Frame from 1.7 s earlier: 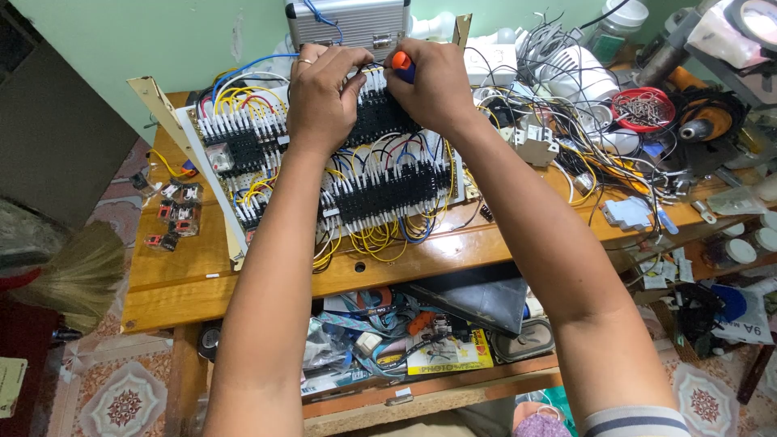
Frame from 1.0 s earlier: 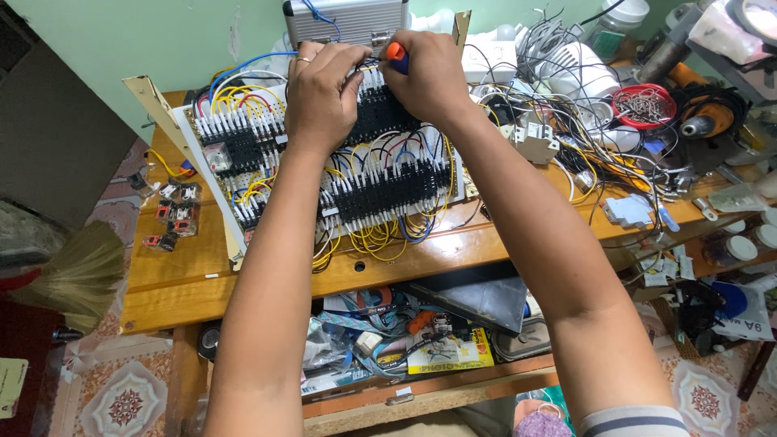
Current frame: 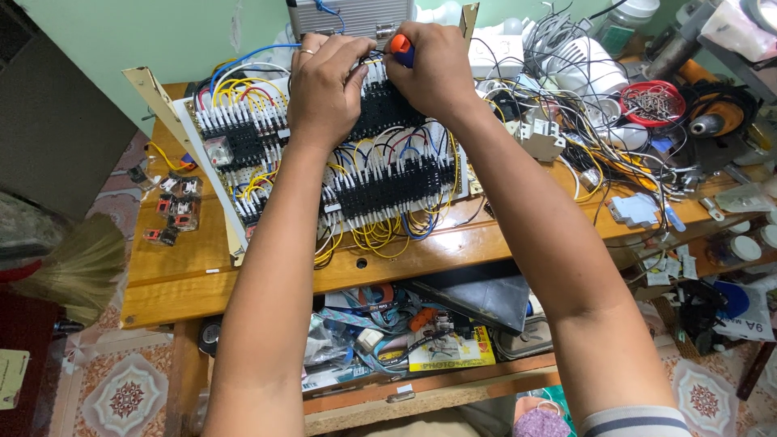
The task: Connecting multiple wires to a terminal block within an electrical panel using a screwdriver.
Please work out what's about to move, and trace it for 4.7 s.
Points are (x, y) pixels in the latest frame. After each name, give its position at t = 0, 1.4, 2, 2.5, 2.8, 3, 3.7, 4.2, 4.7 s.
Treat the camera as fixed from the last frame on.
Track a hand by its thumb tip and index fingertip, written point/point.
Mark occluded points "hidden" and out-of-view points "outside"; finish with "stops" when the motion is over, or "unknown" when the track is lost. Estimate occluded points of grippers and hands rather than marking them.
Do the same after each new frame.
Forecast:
orange and blue screwdriver: (403, 52) (440, 68) (428, 81) (424, 86) (417, 83) (417, 84) (420, 87) (519, 56) (525, 166)
short black wire with white ferrules: (376, 51) (391, 50) stops
right hand: (388, 56)/(396, 55) (427, 74)/(450, 49) (425, 90)/(438, 69) (441, 106)/(430, 70) (413, 91)/(422, 64) (408, 93)/(422, 64) (415, 94)/(426, 67) (479, 60)/(526, 68) (514, 182)/(523, 178)

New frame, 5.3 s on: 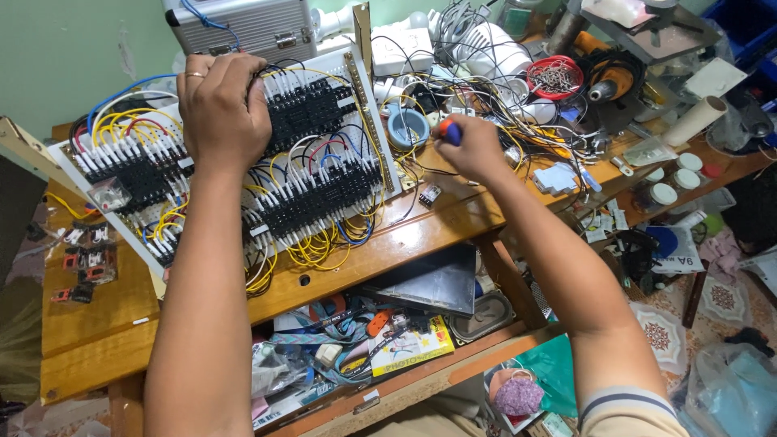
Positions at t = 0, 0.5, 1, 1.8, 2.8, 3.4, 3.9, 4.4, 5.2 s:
orange and blue screwdriver: (449, 134) (516, 108) (422, 98) (312, 106) (345, 108) (407, 146) (455, 161) (455, 164) (325, 133)
black jumper wire with white ferrules: (427, 136) (466, 91) (378, 50) (257, 42) (283, 51) (281, 54) (285, 58) stops
left hand: (257, 85)/(265, 66) (255, 85)/(261, 65) (290, 110)/(271, 76) (252, 78)/(252, 98) (254, 75)/(250, 80) (262, 76)/(252, 83) (270, 82)/(257, 89) stops
right hand: (435, 147)/(434, 138) (481, 98)/(488, 95) (381, 96)/(390, 89) (274, 113)/(275, 100) (307, 107)/(310, 92) (375, 127)/(375, 111) (434, 120)/(433, 105) (432, 124)/(432, 110) (333, 148)/(336, 124)

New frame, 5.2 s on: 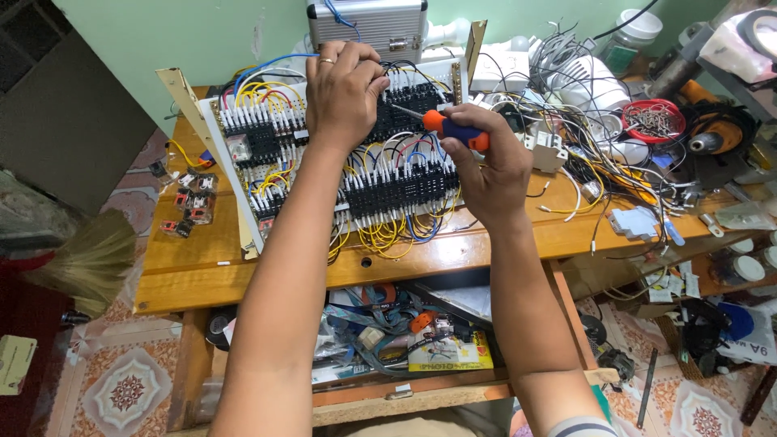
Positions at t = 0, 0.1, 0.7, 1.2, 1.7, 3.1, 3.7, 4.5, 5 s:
orange and blue screwdriver: (444, 125) (438, 126) (426, 125) (414, 100) (403, 107) (462, 64) (457, 65) (459, 39) (447, 37)
black jumper wire with white ferrules: (406, 62) (405, 62) (402, 61) (402, 61) (403, 60) (417, 65) (419, 68) (410, 48) (403, 42)
left hand: (386, 77)/(378, 79) (386, 79)/(379, 78) (386, 77)/(378, 76) (390, 77)/(381, 76) (389, 76)/(380, 76) (393, 77)/(392, 64) (392, 79)/(401, 63) (390, 80)/(393, 71) (391, 79)/(391, 69)
right hand: (448, 139)/(456, 118) (442, 141)/(450, 120) (430, 141)/(437, 124) (408, 105)/(417, 67) (406, 102)/(406, 90) (435, 80)/(450, 83) (453, 79)/(456, 80) (428, 55)/(442, 52) (419, 52)/(431, 46)

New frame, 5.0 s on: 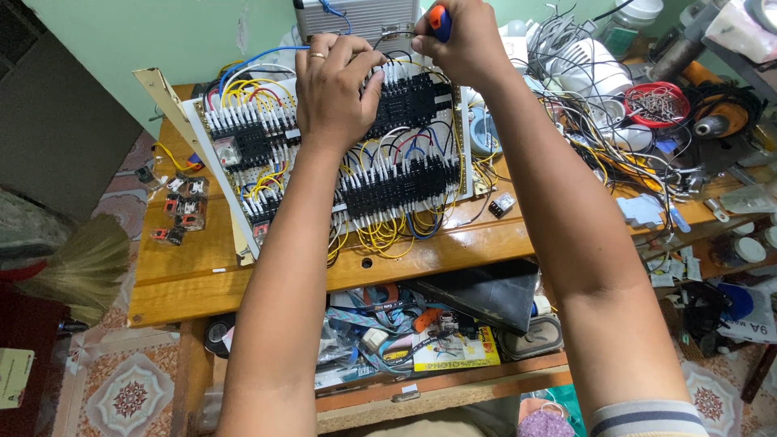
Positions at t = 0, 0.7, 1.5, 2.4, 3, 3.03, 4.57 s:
orange and blue screwdriver: (439, 25) (442, 29) (441, 31) (447, 44) (438, 41) (438, 42) (499, 45)
left hand: (382, 73)/(382, 62) (382, 73)/(382, 62) (383, 74)/(382, 61) (384, 73)/(381, 63) (384, 74)/(382, 61) (384, 74)/(382, 61) (381, 73)/(381, 34)
right hand: (410, 42)/(423, 35) (412, 41)/(425, 35) (413, 40)/(426, 36) (419, 60)/(431, 48) (420, 61)/(426, 46) (421, 62)/(426, 47) (482, 9)/(517, 27)

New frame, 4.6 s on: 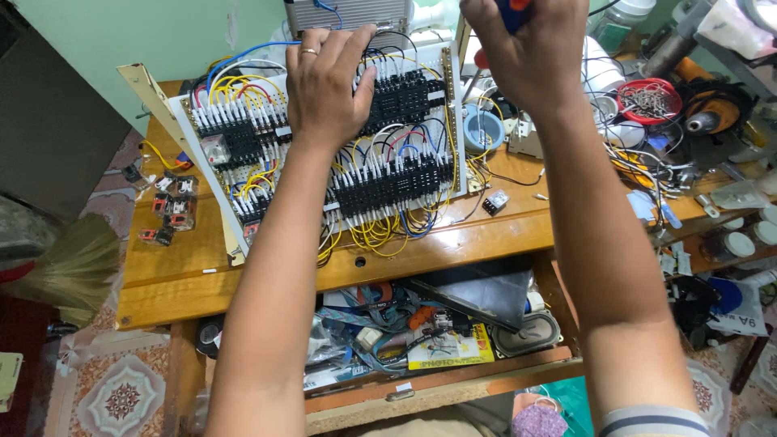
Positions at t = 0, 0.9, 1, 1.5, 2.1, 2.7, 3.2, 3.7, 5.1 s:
orange and blue screwdriver: (492, 42) (480, 82) (478, 80) (466, 81) (464, 76) (454, 80) (490, 95) (541, 209) (497, 174)
black jumper wire with white ferrules: (396, 33) (444, 33) (445, 32) (440, 30) (441, 31) (437, 33) (436, 32) hidden (408, 36)
left hand: (374, 70)/(373, 31) (391, 64)/(420, 51) (390, 63)/(419, 49) (390, 63)/(424, 54) (393, 62)/(425, 54) (390, 64)/(424, 56) (391, 62)/(421, 43) (391, 37)/(389, 45) (391, 38)/(382, 40)
right hand: (474, 6)/(509, 24) (463, 88)/(489, 72) (459, 87)/(486, 72) (460, 88)/(465, 54) (464, 80)/(470, 45) (454, 80)/(468, 74) (491, 90)/(509, 85) (567, 204)/(563, 208) (480, 183)/(483, 176)

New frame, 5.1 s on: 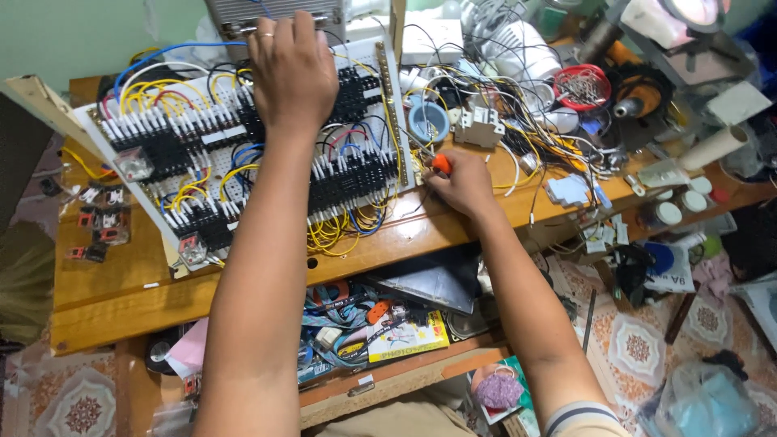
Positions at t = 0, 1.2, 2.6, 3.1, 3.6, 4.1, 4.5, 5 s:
orange and blue screwdriver: (442, 165) (454, 186) (379, 259) (375, 260) (387, 256) (382, 264) (383, 261) (384, 256)
thin dark wire with white ferrules: (420, 203) (407, 186) (367, 240) (357, 237) (362, 242) stops
left hand: (319, 34)/(309, 36) (388, 189)/(392, 179) (361, 249)/(370, 234) (354, 245)/(352, 228) (356, 243)/(352, 238) (354, 244)/(340, 231) (359, 245)/(354, 234) (356, 242)/(353, 229)
right hand: (426, 175)/(430, 168) (423, 189)/(425, 185) (374, 250)/(380, 245) (370, 247)/(369, 241) (374, 244)/(372, 239) (371, 252)/(371, 242) (373, 250)/(372, 241) (372, 249)/(378, 243)

